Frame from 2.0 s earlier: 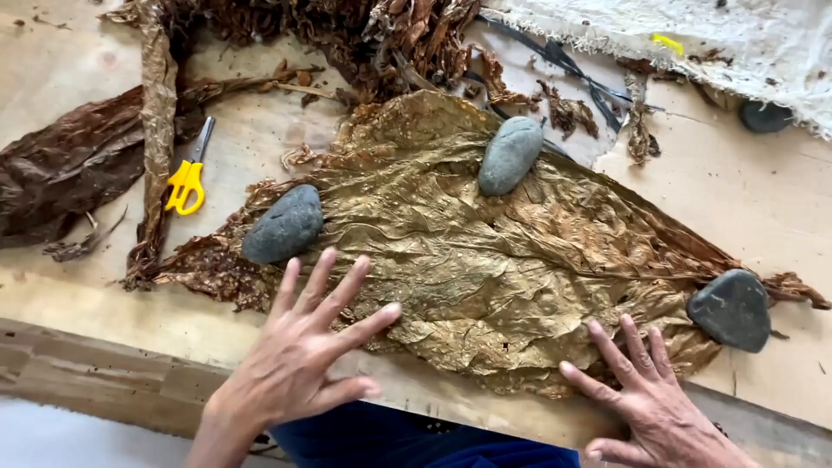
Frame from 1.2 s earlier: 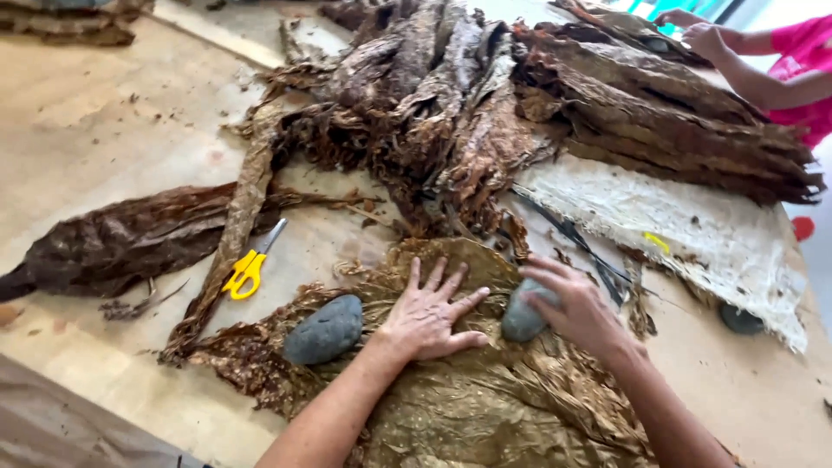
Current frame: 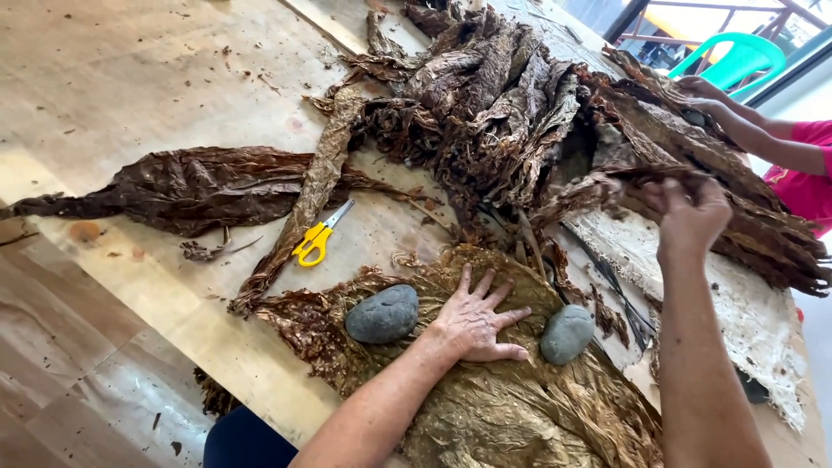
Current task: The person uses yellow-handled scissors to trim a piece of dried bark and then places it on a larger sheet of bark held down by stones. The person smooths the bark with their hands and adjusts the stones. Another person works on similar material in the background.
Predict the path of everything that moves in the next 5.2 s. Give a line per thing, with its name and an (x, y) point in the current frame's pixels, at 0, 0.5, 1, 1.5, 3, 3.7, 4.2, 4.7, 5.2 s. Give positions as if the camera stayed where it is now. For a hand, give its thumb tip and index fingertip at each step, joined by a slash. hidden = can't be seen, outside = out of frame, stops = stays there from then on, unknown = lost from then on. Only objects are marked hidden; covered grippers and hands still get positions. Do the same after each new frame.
golden-brown dried leaf: (624, 182) (560, 177) (565, 180) (570, 176) (608, 191) (618, 159) (597, 159) (579, 156) (599, 140)
right hand: (669, 186)/(673, 175) (591, 192)/(600, 157) (554, 182)/(549, 206) (535, 199)/(538, 209) (625, 228)/(627, 226) (628, 186)/(633, 188) (585, 168)/(592, 177) (531, 193)/(539, 193) (642, 144)/(625, 142)

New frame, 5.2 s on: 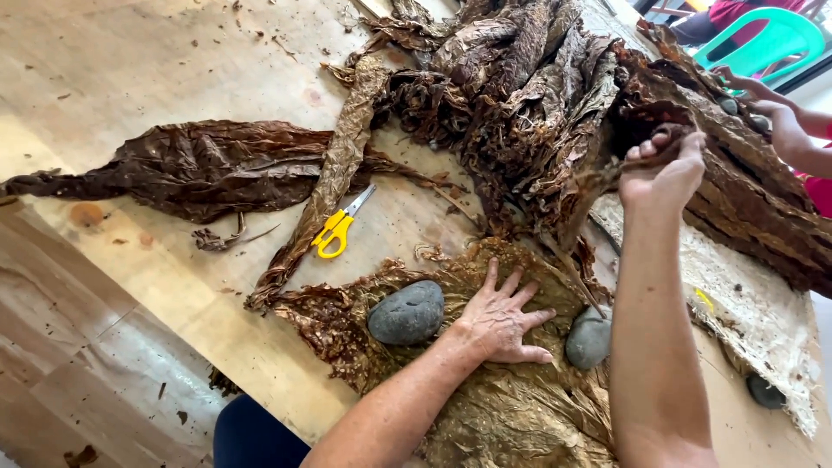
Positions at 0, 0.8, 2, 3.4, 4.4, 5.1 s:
yellow-handled scissors: (339, 226) (339, 226) (323, 227) (661, 417) (660, 368) (702, 396)
golden-brown dried leaf: (643, 130) (646, 168) (632, 236) (662, 222) (659, 216) (674, 216)
dark dried stem piece: hidden (646, 307) (655, 350) (665, 395) (667, 404) (674, 402)
left hand: (555, 362)/(557, 311) (556, 356)/(573, 314) (308, 241)/(290, 233) (664, 418)/(650, 387) (659, 385)/(652, 370) (704, 423)/(691, 397)
right hand: (693, 137)/(675, 134) (680, 254)/(676, 238) (653, 331)/(646, 328) (716, 361)/(688, 353) (713, 356)/(689, 353) (728, 362)/(687, 362)

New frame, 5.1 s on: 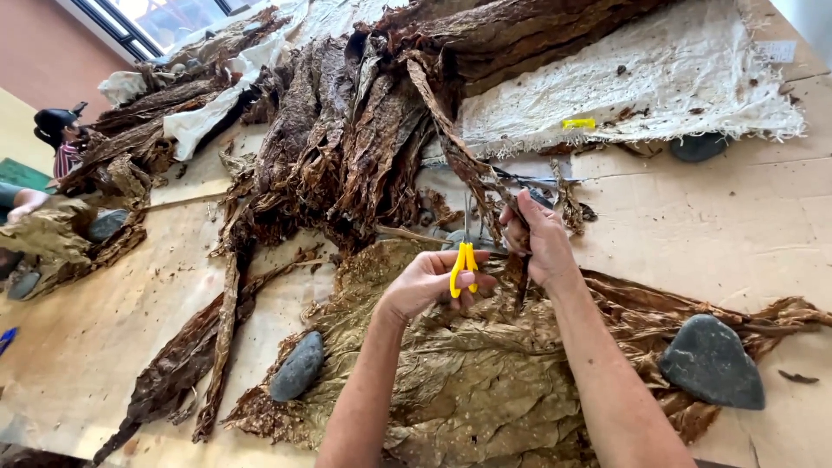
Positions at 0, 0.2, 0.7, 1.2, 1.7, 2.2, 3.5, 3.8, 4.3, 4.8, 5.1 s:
yellow-handled scissors: (465, 260) (472, 263) (469, 240) (458, 242) (458, 251) (456, 252) (443, 251) (274, 288) (187, 381) (184, 391) (214, 382)
golden-brown dried leaf: (439, 117) (437, 110) (436, 111) (433, 112) (432, 114) (436, 116) (417, 141) (417, 141) (417, 141) (417, 141) (419, 105)
dark dried stem piece: (520, 260) (521, 263) (524, 265) (528, 270) (534, 271) (535, 276) (539, 274) (568, 223) (211, 297) (257, 349) (257, 349)
left hand: (477, 279)/(488, 258) (483, 281)/(493, 263) (481, 260)/(489, 229) (475, 260)/(487, 232) (469, 270)/(481, 248) (464, 275)/(473, 248) (457, 271)/(469, 247) (292, 316)/(294, 283) (217, 388)/(189, 378) (205, 398)/(199, 393) (233, 383)/(221, 388)
right hand: (529, 193)/(505, 221) (529, 192)/(505, 223) (525, 200)/(511, 232) (511, 207)/(504, 242) (513, 207)/(511, 242) (513, 208)/(517, 241) (527, 209)/(536, 241) (596, 181)/(572, 188) (174, 304)/(205, 289) (381, 227)/(409, 206) (391, 148)/(405, 144)

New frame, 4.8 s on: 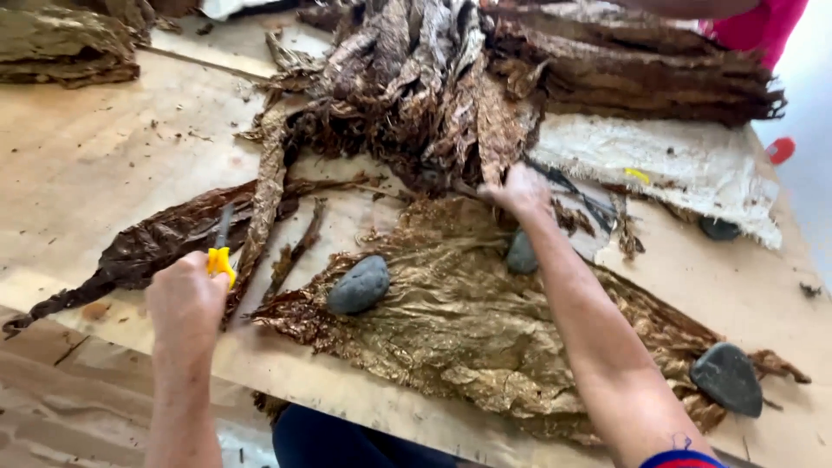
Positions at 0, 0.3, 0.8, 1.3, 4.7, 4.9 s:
yellow-handled scissors: (220, 260) (245, 264) (241, 272) (233, 277) stops
golden-brown dried leaf: (501, 124) (521, 93) (583, 56) hidden (544, 196) (485, 216)
left hand: (227, 279)/(216, 271) (249, 276)/(227, 276) (241, 291)/(240, 289) (370, 163)/(349, 139) (481, 328)/(482, 275) (391, 299)/(401, 253)
right hand: (477, 180)/(510, 174) (537, 115)/(546, 118) (640, 16)/(634, 26) unknown

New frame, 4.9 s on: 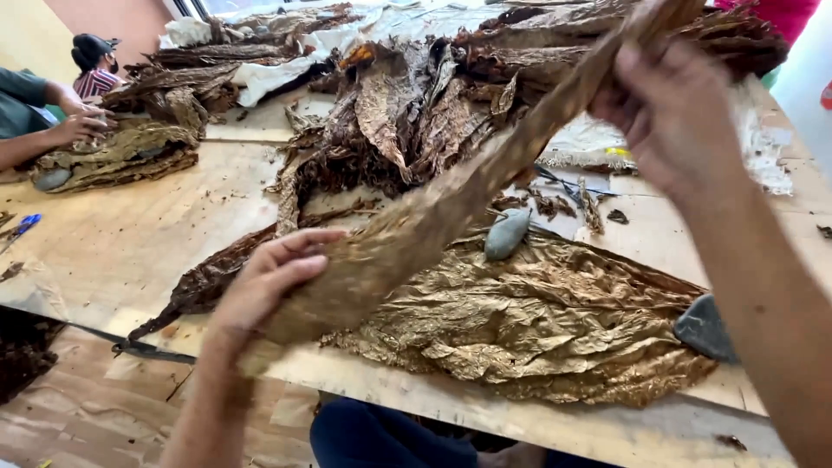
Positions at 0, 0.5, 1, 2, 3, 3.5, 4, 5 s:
golden-brown dried leaf: (449, 208) (475, 289) (516, 270) (549, 240) (480, 279) (537, 297) (530, 294) (454, 323)
left hand: (331, 265)/(344, 235) (462, 301)/(469, 289) (495, 256)/(489, 251) (498, 257)/(492, 251) (476, 253)/(467, 245) (538, 314)/(528, 306) (517, 313)/(509, 294) (408, 236)/(401, 238)
right hand: (619, 59)/(614, 49) (539, 270)/(538, 278) (571, 290)/(564, 293) (534, 305)/(548, 269) (507, 291)/(522, 276) (534, 307)/(532, 304) (518, 315)/(514, 313) (500, 334)/(516, 325)

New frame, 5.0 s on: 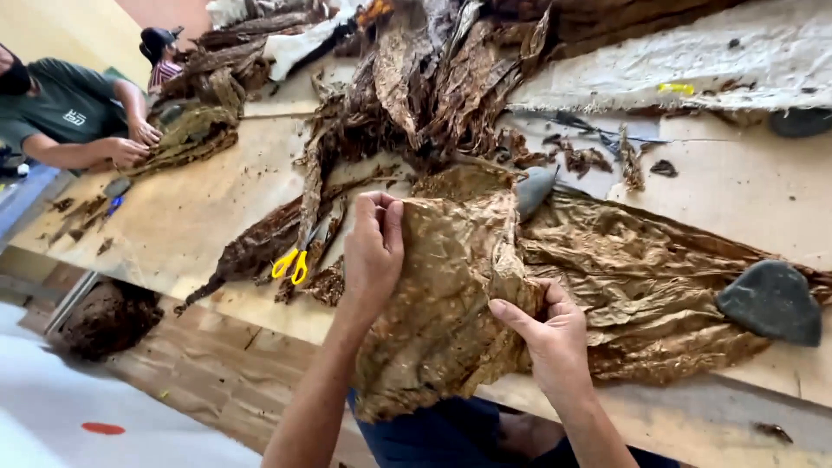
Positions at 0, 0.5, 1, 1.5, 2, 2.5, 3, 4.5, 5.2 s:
golden-brown dried leaf: (449, 292) (405, 287) (470, 222) (583, 260) (617, 242) (642, 263) (593, 257) (649, 310) (620, 301)
left hand: (397, 204)/(393, 206) (335, 203)/(334, 191) unknown
right hand: (498, 303)/(518, 293) (475, 357)/(493, 347) (563, 379)/(581, 365) (721, 220)/(737, 218) (697, 238)/(707, 231) (763, 263)/(776, 259) (604, 293)/(628, 264) (671, 379)/(695, 367) (782, 335)/(818, 322)

